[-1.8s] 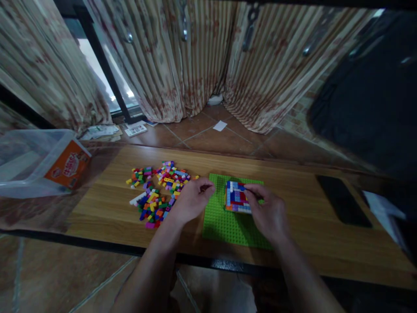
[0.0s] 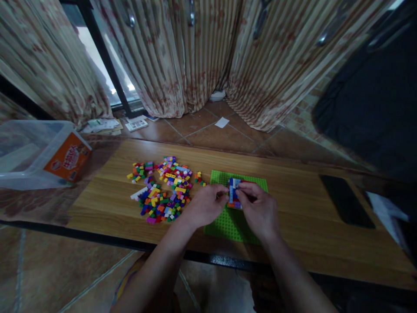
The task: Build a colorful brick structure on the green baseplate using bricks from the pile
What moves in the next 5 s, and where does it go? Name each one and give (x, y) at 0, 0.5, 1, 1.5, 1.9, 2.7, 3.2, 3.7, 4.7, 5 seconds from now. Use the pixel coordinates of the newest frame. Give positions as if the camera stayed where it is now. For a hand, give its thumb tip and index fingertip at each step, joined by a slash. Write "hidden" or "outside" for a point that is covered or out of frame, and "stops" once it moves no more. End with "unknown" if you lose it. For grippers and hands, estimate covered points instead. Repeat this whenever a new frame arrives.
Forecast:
long yellow brick: (170, 176) (170, 176) (170, 176) (171, 175) (173, 175) (183, 165) (242, 184) (258, 181) (239, 185) (239, 186)
left hand: (227, 197)/(233, 196) (227, 198)/(232, 206) (228, 197)/(233, 202) (163, 180)/(169, 173) (168, 178)/(171, 180) (182, 169)/(185, 177) (246, 189)/(243, 191) (228, 181)/(227, 179) (230, 189)/(233, 190) (229, 190)/(232, 191)
right hand: (238, 190)/(236, 187) (237, 188)/(236, 185) (237, 189)/(235, 187) (243, 186)/(240, 187) (245, 185)/(241, 186) (252, 184)/(246, 184) (239, 191)/(237, 180) (261, 181)/(257, 181) (243, 186)/(237, 187) (243, 184)/(242, 182)

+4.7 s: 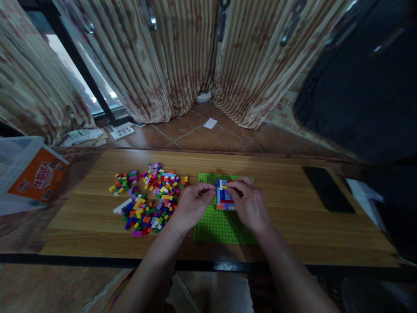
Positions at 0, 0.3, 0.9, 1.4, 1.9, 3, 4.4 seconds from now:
left hand: (216, 192)/(220, 192) (215, 193)/(219, 194) (216, 194)/(220, 197) (197, 188)/(203, 188) (155, 179)/(160, 172) (161, 177)/(163, 181) (219, 192)/(218, 198)
right hand: (230, 187)/(224, 189) (229, 185)/(228, 183) (228, 182)/(227, 180) (229, 181)/(228, 180) (234, 180)/(231, 181) (252, 176)/(245, 176) (223, 199)/(218, 198)

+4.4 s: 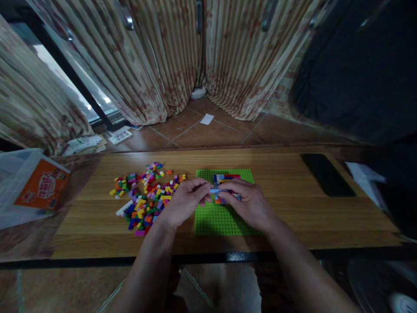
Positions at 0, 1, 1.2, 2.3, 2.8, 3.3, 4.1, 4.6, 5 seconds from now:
long light blue brick: (215, 190) (220, 201) (220, 200) (186, 214) (186, 212) (183, 214) (188, 217) stops
short yellow brick: hidden hidden hidden (167, 198) hidden hidden (192, 190) (187, 191) (183, 185)
left hand: (214, 187)/(215, 193) (217, 200)/(215, 203) (218, 200)/(216, 203) (164, 203)/(168, 196) (164, 202)/(166, 202) (163, 199)/(163, 206) (192, 194)/(190, 191) (188, 193)/(185, 191) (182, 190)/(182, 185)
right hand: (219, 193)/(214, 193) (223, 202)/(225, 205) (224, 201)/(226, 205) (190, 216)/(191, 222) (191, 215)/(192, 219) (187, 214)/(185, 214) (187, 200)/(189, 205) (184, 200)/(184, 202) (190, 208)/(182, 189)

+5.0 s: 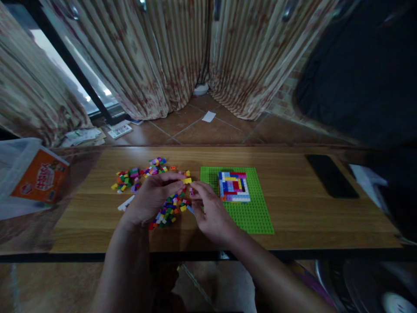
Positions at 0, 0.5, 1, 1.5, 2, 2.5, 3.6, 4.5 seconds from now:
long light blue brick: (190, 210) (190, 210) (190, 210) (190, 210) (190, 210) (190, 210) (240, 197) (238, 198)
short yellow brick: (188, 181) (215, 192) (226, 198) (225, 198) (224, 198) (228, 181) stops
left hand: (188, 186)/(187, 181) (217, 194)/(216, 192) (216, 194)/(215, 202) (224, 197)/(219, 205) (224, 198)/(220, 203) (199, 177)/(196, 186) (226, 191)/(232, 192) (234, 197)/(237, 203)
right hand: (194, 205)/(186, 185) (219, 195)/(213, 194) (231, 199)/(230, 199) (228, 198)/(226, 200) (228, 199)/(226, 203) (207, 218)/(205, 218) (248, 200)/(242, 199) (246, 200)/(241, 200)

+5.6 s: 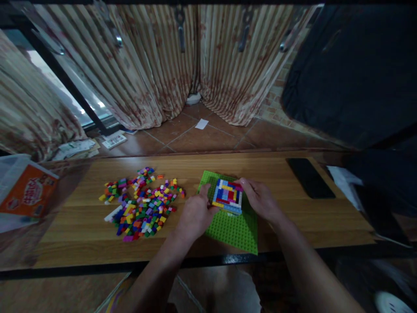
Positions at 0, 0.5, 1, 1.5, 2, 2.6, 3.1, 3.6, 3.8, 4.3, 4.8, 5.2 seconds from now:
green baseplate with colorful brick structure: (227, 209) (224, 204) (217, 204) stops
left hand: (214, 208)/(212, 187) (209, 191)/(217, 188) (211, 189)/(214, 185) (211, 190)/(214, 185) (163, 181)/(163, 173) (136, 173)/(135, 168) (157, 175)/(161, 173) (165, 193)/(170, 194) (168, 194)/(172, 194) (116, 198)/(123, 190) (112, 225)/(116, 220) (110, 220)/(108, 221)
right hand: (241, 180)/(231, 186) (239, 190)/(235, 197) (232, 190)/(231, 187) (235, 191)/(236, 187) (240, 183)/(238, 189) (236, 181)/(238, 186) (234, 185)/(236, 186) (233, 185)/(234, 185) (234, 186)/(234, 186) (236, 183)/(237, 186) stops

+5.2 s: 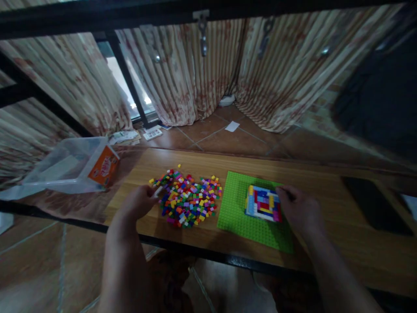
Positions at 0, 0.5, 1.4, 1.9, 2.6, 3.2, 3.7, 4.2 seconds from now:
long white brick: (158, 191) (236, 183) (213, 201) (210, 197) (215, 197) (215, 197) hidden hidden
dark blue brick: hidden hidden hidden (181, 196) (226, 191) (273, 185) (226, 193) (189, 179)
left hand: (159, 199)/(157, 199) (238, 193)/(234, 192) (170, 203)/(163, 204) (181, 197)/(182, 197) (207, 194)/(205, 192) (190, 190)/(192, 190) (229, 188)/(229, 187) (190, 173)/(191, 173)
right hand: (281, 189)/(278, 191) (283, 184)/(276, 186) (215, 202)/(211, 196) (212, 198)/(208, 192) (231, 195)/(228, 193) (276, 188)/(274, 187) (226, 197)/(222, 194) (202, 204)/(200, 202)

